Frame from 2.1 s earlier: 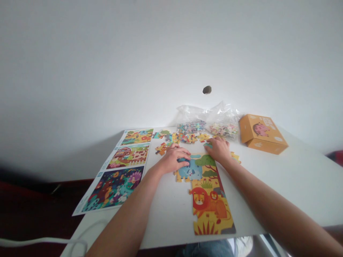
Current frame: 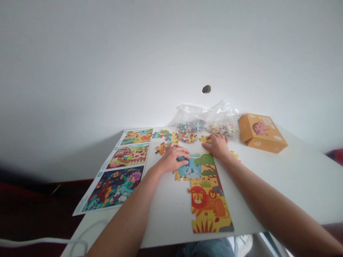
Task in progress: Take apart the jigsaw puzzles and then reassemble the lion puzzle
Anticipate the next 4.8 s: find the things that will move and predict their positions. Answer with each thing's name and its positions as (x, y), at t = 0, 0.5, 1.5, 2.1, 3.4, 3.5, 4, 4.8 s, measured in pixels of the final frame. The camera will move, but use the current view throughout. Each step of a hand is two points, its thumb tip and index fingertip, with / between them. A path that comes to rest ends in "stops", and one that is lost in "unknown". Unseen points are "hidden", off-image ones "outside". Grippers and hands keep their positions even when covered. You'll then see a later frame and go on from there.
partly assembled lion puzzle: (205, 191) (205, 191) (205, 191) (205, 191) (203, 178) (202, 177) (202, 176) (203, 180)
yellow puzzle piece with red edge: (204, 140) (188, 147) (187, 147) (187, 146) (184, 145) (184, 146) (167, 141) (182, 145)
left hand: (189, 162)/(190, 160) (183, 147)/(182, 136) (183, 146)/(184, 138) (182, 146)/(185, 139) (180, 145)/(180, 139) (180, 145)/(180, 139) (161, 140)/(161, 135) (177, 143)/(178, 139)
right hand: (204, 144)/(208, 140) (195, 155)/(191, 141) (195, 152)/(190, 139) (195, 153)/(190, 140) (195, 157)/(195, 136) (195, 155)/(196, 136) (206, 144)/(206, 138) (194, 157)/(194, 137)

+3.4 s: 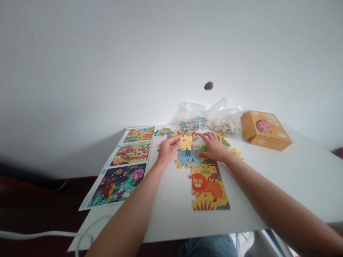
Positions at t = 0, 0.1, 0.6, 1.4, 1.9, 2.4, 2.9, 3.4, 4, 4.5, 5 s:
yellow puzzle piece with red edge: (186, 143) (186, 143) (169, 138) (184, 143) (189, 143) (196, 136) (196, 136) (196, 137) (194, 139) (189, 144) (186, 151)
left hand: (181, 142)/(182, 136) (181, 142)/(182, 136) (163, 138)/(163, 133) (179, 141)/(179, 137) (185, 144)/(185, 137) (187, 160)/(192, 155) (191, 162)/(192, 154) (189, 166)/(191, 155) (186, 148)/(188, 140) (183, 144)/(184, 137) (180, 143)/(182, 143)
right hand: (197, 154)/(197, 133) (197, 152)/(198, 133) (208, 142)/(208, 135) (196, 154)/(196, 134) (195, 154)/(192, 138) (200, 145)/(202, 131) (200, 145)/(202, 131) (199, 146)/(202, 132) (198, 149)/(200, 133) (194, 155)/(194, 139) (192, 160)/(191, 144)

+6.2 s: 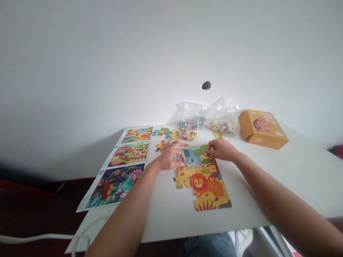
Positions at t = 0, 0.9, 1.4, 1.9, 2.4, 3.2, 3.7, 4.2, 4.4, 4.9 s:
orange and yellow puzzle piece: (162, 146) (162, 146) (162, 146) (162, 146) (162, 146) (162, 146) (162, 146) (165, 145) (165, 145) (167, 139)
left hand: (183, 165)/(184, 164) (185, 173)/(187, 161) (185, 173)/(187, 161) (185, 173)/(187, 161) (185, 172)/(187, 161) (182, 168)/(187, 161) (184, 163)/(190, 150) (167, 147)/(167, 140) (168, 146)/(166, 139) (172, 140)/(168, 131)
right hand: (208, 151)/(210, 152) (190, 171)/(199, 168) (191, 171)/(199, 168) (191, 171)/(199, 167) (192, 169)/(198, 168) (197, 174)/(184, 173) (193, 160)/(190, 151) (193, 165)/(192, 151) (193, 165)/(192, 151) (193, 160)/(192, 150)

